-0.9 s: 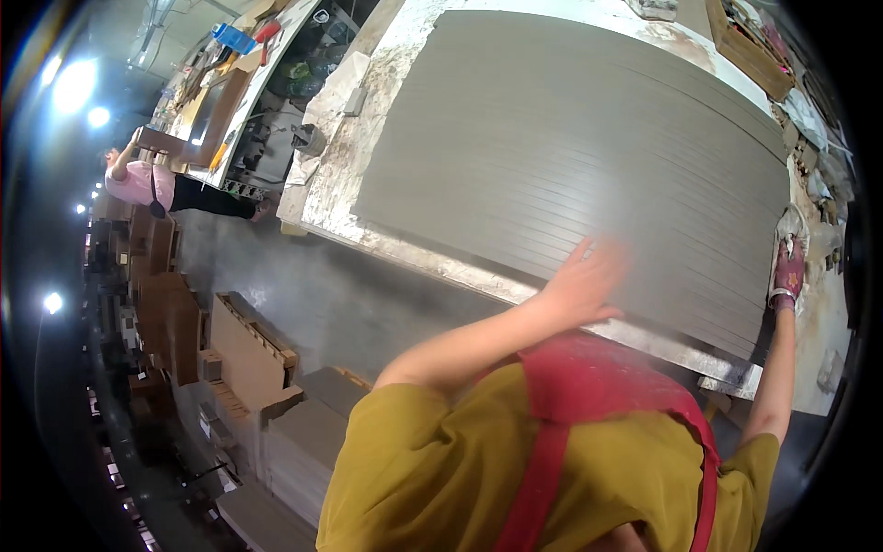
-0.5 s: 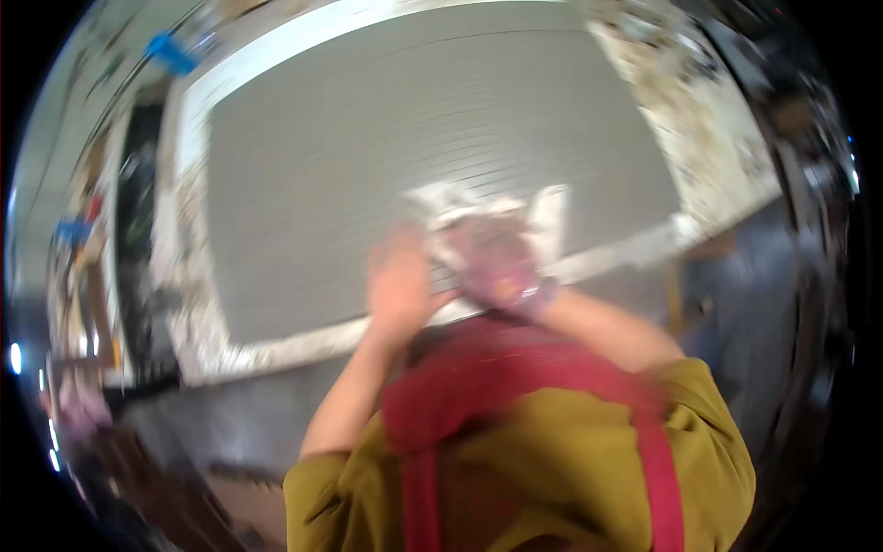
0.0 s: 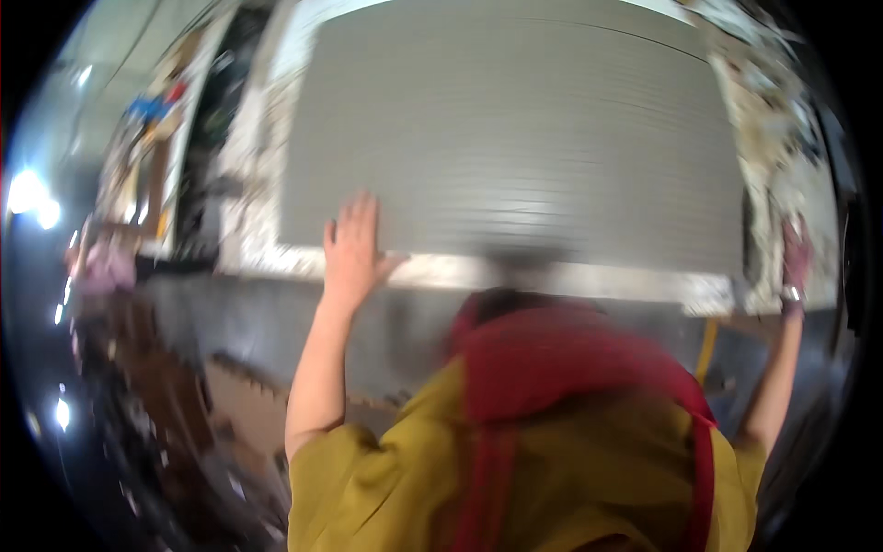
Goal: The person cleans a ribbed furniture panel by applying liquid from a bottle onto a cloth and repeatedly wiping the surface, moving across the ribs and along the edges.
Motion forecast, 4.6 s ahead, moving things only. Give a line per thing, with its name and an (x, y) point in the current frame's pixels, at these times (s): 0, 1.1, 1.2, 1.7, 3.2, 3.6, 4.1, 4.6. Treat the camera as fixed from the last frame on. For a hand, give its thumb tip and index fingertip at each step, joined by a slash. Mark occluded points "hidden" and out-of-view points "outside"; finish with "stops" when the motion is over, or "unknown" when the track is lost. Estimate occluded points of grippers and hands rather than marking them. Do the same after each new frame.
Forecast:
stained white cloth: (792, 224) (431, 206) (345, 202) (742, 201) (771, 203) stops
left hand: (403, 261)/(375, 201) (323, 254)/(287, 226) (322, 253)/(286, 225) (317, 255)/(283, 222) (483, 251)/(477, 190) (461, 206)/(442, 204) (519, 209)/(495, 207) (506, 210)/(485, 211)
right hand: (787, 239)/(785, 217) (426, 249)/(411, 241) (345, 248)/(338, 240) (735, 220)/(734, 202) (697, 169)/(704, 140) (701, 169)/(707, 141) (697, 167)/(704, 139) (719, 199)/(724, 169)

